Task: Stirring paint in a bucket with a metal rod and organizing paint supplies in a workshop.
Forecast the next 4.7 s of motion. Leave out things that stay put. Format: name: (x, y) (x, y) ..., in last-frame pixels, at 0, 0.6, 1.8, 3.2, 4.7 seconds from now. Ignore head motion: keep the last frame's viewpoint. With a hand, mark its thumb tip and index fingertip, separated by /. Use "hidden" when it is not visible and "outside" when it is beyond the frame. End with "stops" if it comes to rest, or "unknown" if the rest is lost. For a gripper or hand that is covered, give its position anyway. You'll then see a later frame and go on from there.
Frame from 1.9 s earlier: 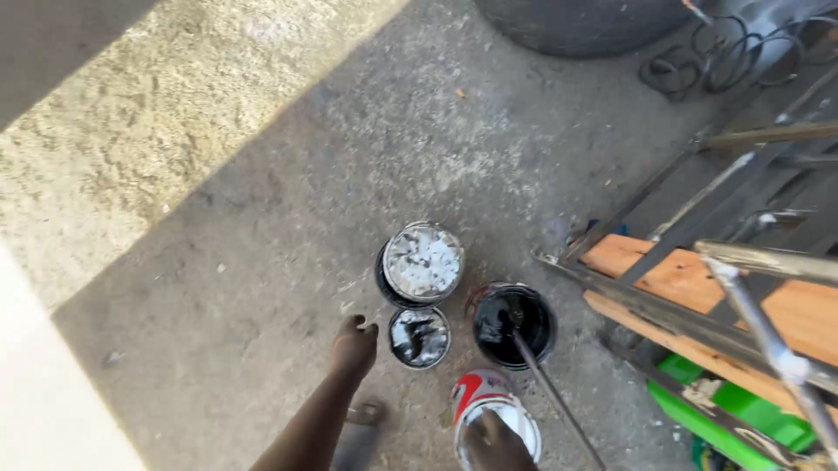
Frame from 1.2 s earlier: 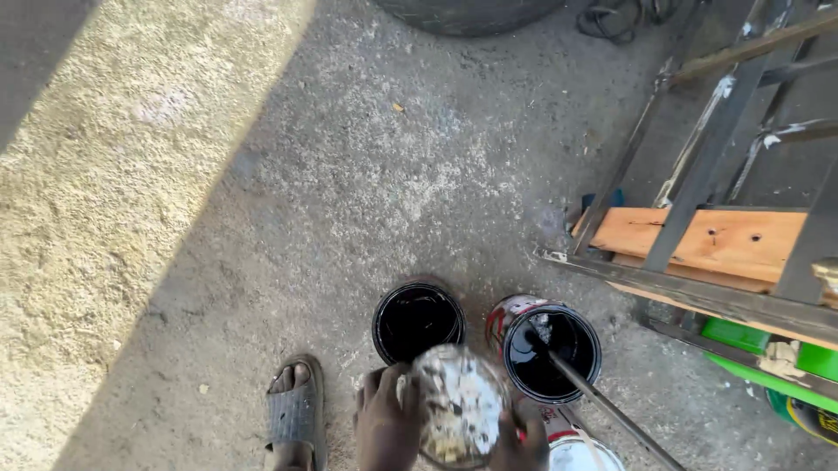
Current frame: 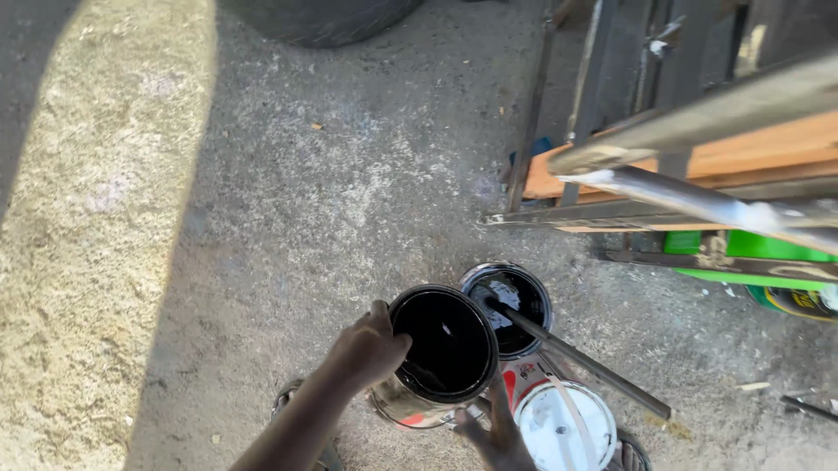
red and white can of black paint: (436, 356) (450, 368) (496, 342) (395, 346) (383, 284)
metal stirring rod: (579, 358) (579, 358) (579, 358) (579, 358) (541, 344)
left hand: (405, 336)/(390, 320) (476, 297)/(440, 300) (577, 241)/(498, 271) (355, 344)/(346, 336) (435, 365)/(434, 349)
right hand: (461, 410)/(491, 355) (497, 383)/(503, 356) (560, 358)/(501, 353) (479, 400)/(495, 370) (517, 342)/(516, 340)

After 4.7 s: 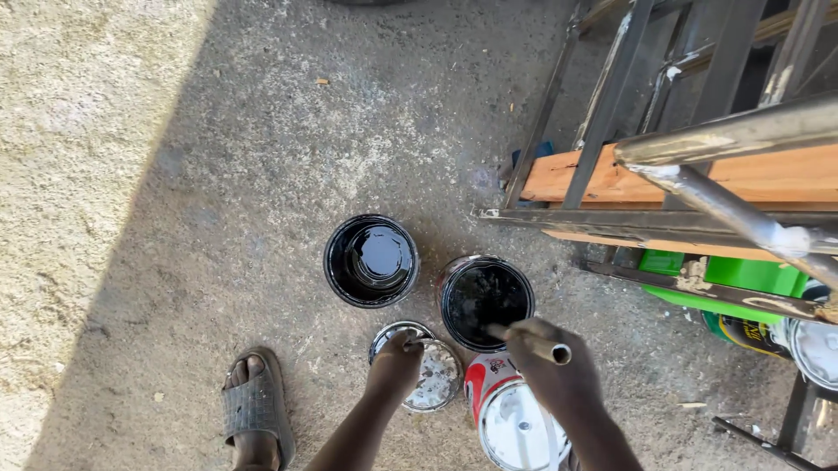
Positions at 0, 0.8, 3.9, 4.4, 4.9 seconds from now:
metal stirring rod: (529, 341) (522, 334) hidden hidden (484, 390)
left hand: (415, 349)/(413, 334) (453, 350)/(447, 326) (385, 387)/(393, 399) (389, 383)/(397, 397) (389, 375)/(397, 389)

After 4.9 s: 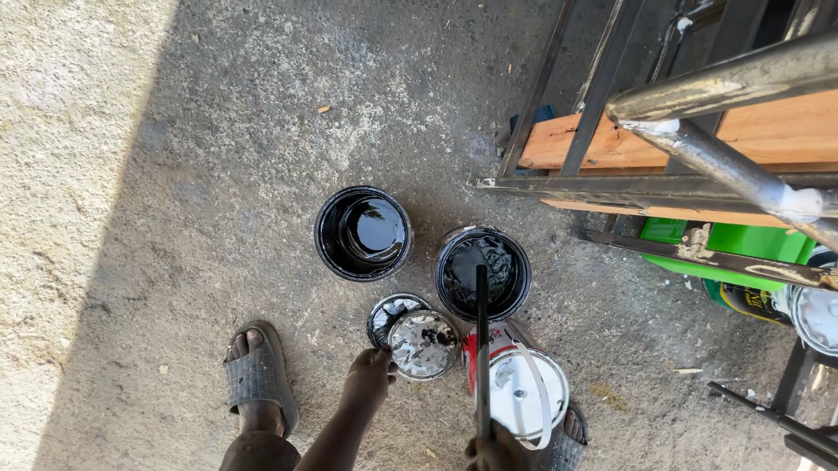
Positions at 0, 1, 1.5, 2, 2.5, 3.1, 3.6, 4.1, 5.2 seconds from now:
red and white can of black paint: (481, 273) (481, 273) (481, 273) (481, 273) (476, 276) (434, 286) (421, 287) (414, 289) (429, 275)
closed red paint can with silver lid and white handle: (516, 385) (516, 385) (520, 378) (503, 371) stops
metal stirring rod: (482, 360) (562, 322) (562, 322) (562, 322) (583, 269) (559, 227) (508, 188) (475, 167) (568, 238)
left hand: (386, 347)/(395, 361) (456, 371)/(458, 381) (480, 388)/(479, 371) (465, 310)/(432, 307) (456, 294)/(453, 297) (406, 314)/(409, 323) (400, 305)/(403, 308) (399, 309)/(410, 322) (431, 304)/(424, 296)
right hand: (480, 443)/(473, 416) (534, 409)/(551, 389) (570, 403)/(586, 391) (539, 319)/(562, 294) (525, 262)/(523, 246) (494, 262)/(487, 237) (455, 237)/(494, 240) (438, 230)/(469, 219) (496, 248)/(488, 239)

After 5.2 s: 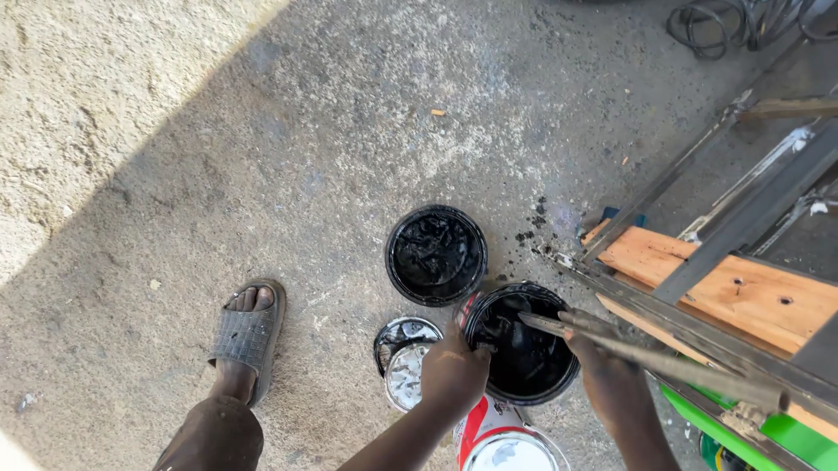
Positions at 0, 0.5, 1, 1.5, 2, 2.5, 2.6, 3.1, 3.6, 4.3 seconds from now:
red and white can of black paint: (436, 255) (436, 255) (437, 253) (428, 238) (440, 235) (437, 234) (438, 234) (437, 237) (442, 238) (454, 246)
metal stirring rod: (644, 358) (605, 438) (565, 368) (493, 323) (467, 304) (472, 287) (474, 294) (486, 310) (500, 303) (540, 343)
left hand: (475, 355)/(467, 340) (480, 342)/(481, 331) (400, 262)/(386, 259) (389, 247)/(388, 250) (407, 228)/(405, 224) (402, 225)/(399, 219) (400, 224)/(397, 218) (406, 233)/(403, 226) (405, 236)/(401, 218) (413, 262)/(437, 259)
right hand: (572, 336)/(561, 319) (577, 407)/(584, 390) (635, 458)/(623, 407) (459, 287)/(466, 265) (441, 262)/(446, 249) (439, 268)/(436, 264) (437, 258)/(433, 246) (457, 279)/(462, 262) (466, 276)/(464, 267) (507, 311)/(504, 299)

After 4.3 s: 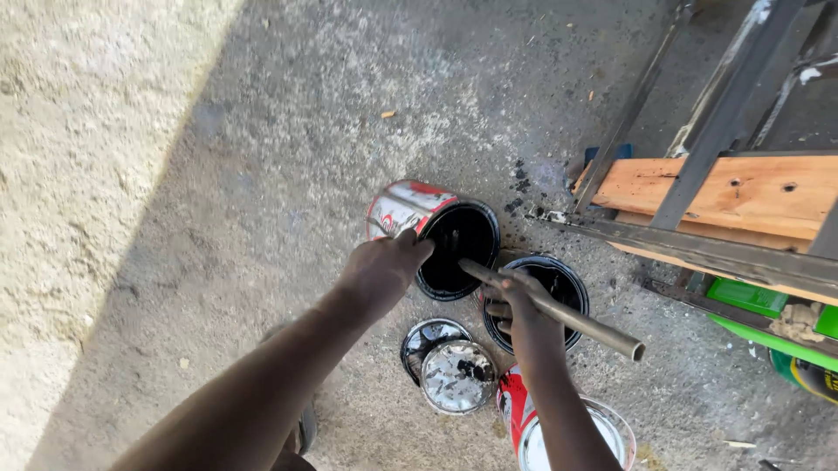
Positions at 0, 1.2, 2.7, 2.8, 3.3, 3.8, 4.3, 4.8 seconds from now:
red and white can of black paint: (435, 238) (473, 303) (464, 333) (467, 335) (488, 336) (499, 342) (466, 316) (448, 372)
metal stirring rod: (550, 307) (570, 437) (611, 427) (612, 428) (623, 425) (629, 429) (579, 419) outside
left hand: (401, 266)/(424, 257) (473, 314)/(488, 334) (544, 318)/(529, 297) (549, 323)/(535, 300) (590, 351)/(574, 310) (616, 360)/(597, 322) (451, 346)/(449, 340) (414, 441)/(420, 442)
right hand: (505, 286)/(500, 275) (566, 401)/(549, 381) (616, 401)/(588, 400) (618, 402)/(592, 400) (624, 400)/(602, 401) (635, 404)/(606, 396) (574, 391)/(563, 369) (604, 452)/(571, 400)

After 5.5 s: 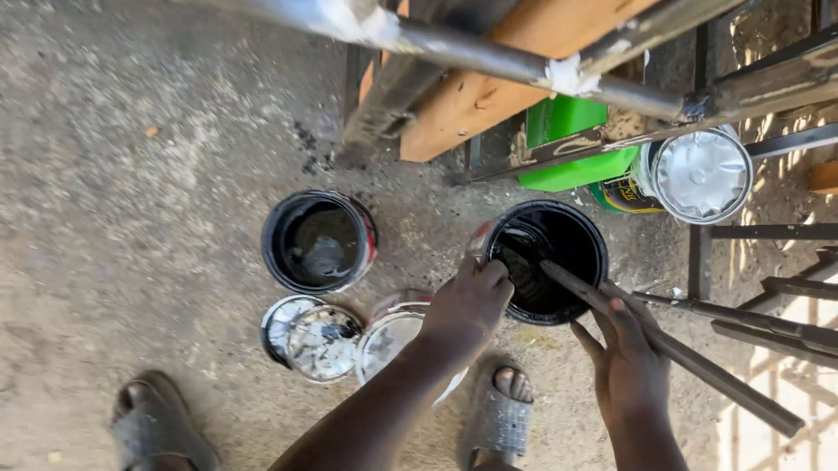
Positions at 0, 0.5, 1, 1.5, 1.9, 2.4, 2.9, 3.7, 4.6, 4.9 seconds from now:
red and white can of black paint: (541, 262) (501, 265) stops
closed red paint can with silver lid and white handle: (398, 345) (398, 345) (398, 345) (398, 345) (398, 345) (414, 349) (403, 341) (407, 346) (407, 332) (410, 333)
metal stirring rod: (665, 345) (593, 330) stops
left hand: (492, 303)/(498, 300) (432, 322)/(451, 296) (359, 369)/(358, 351) (360, 343)/(363, 334) (360, 365)/(359, 368) (359, 355)/(362, 358) (350, 359)/(349, 339) (362, 360)/(361, 318) (358, 304)/(361, 306) (383, 298)/(390, 284)
right hand: (618, 305)/(616, 296) (606, 315)/(600, 303) (494, 355)/(497, 350) (445, 362)/(462, 355) (455, 356)/(464, 352) (464, 358)/(469, 360) (454, 365)/(455, 361) (448, 370)/(455, 364) (435, 364)/(460, 318) (445, 329)/(459, 298)

